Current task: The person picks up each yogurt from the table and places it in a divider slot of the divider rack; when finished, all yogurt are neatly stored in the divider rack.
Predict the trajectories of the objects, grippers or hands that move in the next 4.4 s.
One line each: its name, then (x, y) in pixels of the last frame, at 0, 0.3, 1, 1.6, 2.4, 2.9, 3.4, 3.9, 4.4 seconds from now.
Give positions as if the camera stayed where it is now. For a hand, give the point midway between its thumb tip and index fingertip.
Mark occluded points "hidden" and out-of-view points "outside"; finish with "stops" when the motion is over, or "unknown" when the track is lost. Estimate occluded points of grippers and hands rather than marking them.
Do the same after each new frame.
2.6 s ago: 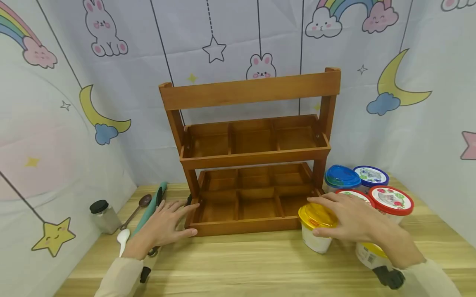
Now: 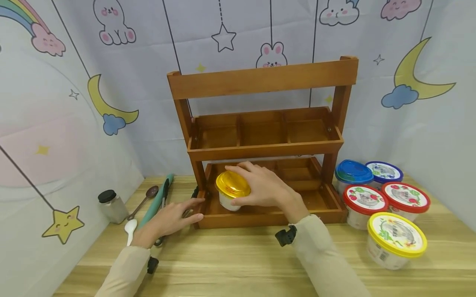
yogurt cup with translucent yellow lid: (232, 190) (230, 194) (227, 197) stops
right hand: (225, 184) (223, 188) (223, 194) (224, 195) (231, 194) (251, 199) (293, 204) (327, 217) (370, 222)

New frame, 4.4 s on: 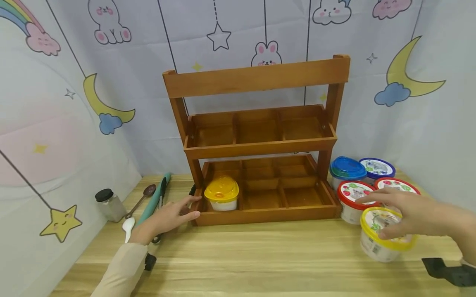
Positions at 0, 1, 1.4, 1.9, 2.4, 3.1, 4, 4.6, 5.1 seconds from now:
yogurt cup with yellow-rimmed printed lid: (385, 234) (379, 234) (379, 235) (379, 236) (371, 233) (350, 226) (304, 203) (272, 187) (266, 183)
right hand: (361, 216) (369, 225) (368, 225) (368, 225) (362, 220) (342, 217) (300, 195) (272, 183) (263, 180)

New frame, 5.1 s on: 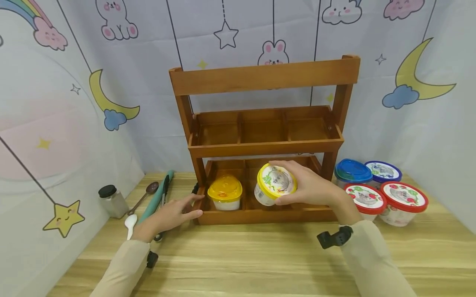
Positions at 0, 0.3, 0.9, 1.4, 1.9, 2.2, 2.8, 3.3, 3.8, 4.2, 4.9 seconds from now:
yogurt cup with yellow-rimmed printed lid: (274, 184) (272, 184) (269, 189) (270, 191) stops
right hand: (267, 181) (265, 182) (262, 186) (262, 190) (261, 192) (260, 192) (262, 192) (265, 191) (269, 194) (274, 191) (304, 192)

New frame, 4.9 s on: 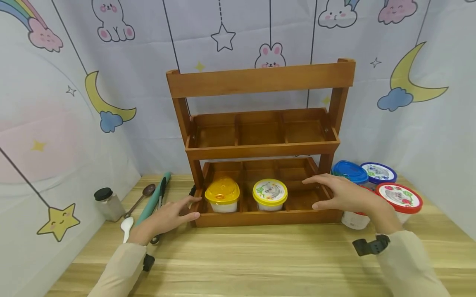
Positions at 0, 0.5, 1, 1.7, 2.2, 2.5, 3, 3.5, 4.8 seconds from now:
yogurt cup with red-rimmed strawberry lid: (356, 215) (356, 215) (356, 215) (359, 206) (359, 205) (359, 205) (359, 206) (359, 206) (345, 196)
right hand: (301, 194) (325, 193) (340, 194) (344, 199) (343, 200) (342, 200) (343, 200) (342, 199) (329, 189)

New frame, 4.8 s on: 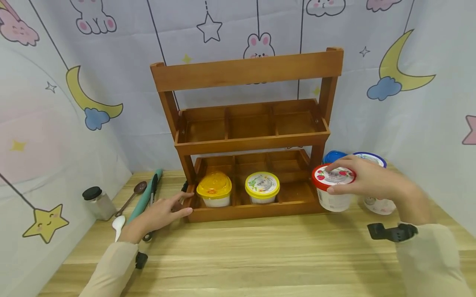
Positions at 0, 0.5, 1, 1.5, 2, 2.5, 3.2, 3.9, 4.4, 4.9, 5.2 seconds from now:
yogurt cup with red-rimmed strawberry lid: (334, 187) (310, 177) (300, 183) stops
right hand: (320, 181) (299, 176) (291, 182) (290, 185) (292, 185) (293, 186) (300, 186) (322, 177) (347, 173) (361, 179) (364, 182)

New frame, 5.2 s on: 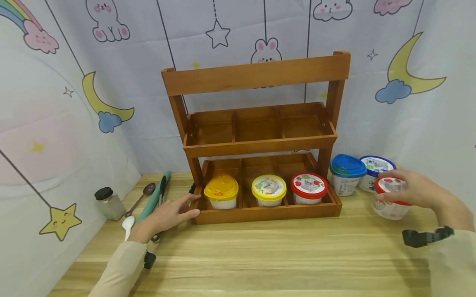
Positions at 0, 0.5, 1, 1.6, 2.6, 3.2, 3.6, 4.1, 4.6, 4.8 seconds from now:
yogurt cup with red-rimmed strawberry lid: (393, 197) (393, 197) (391, 197) (384, 194) (362, 179) (331, 163) (303, 149) (247, 132) (216, 125) (207, 123)
right hand: (373, 185) (374, 187) (372, 187) (366, 184) (346, 175) (320, 163) (293, 150) (244, 135) (209, 129) (201, 128)

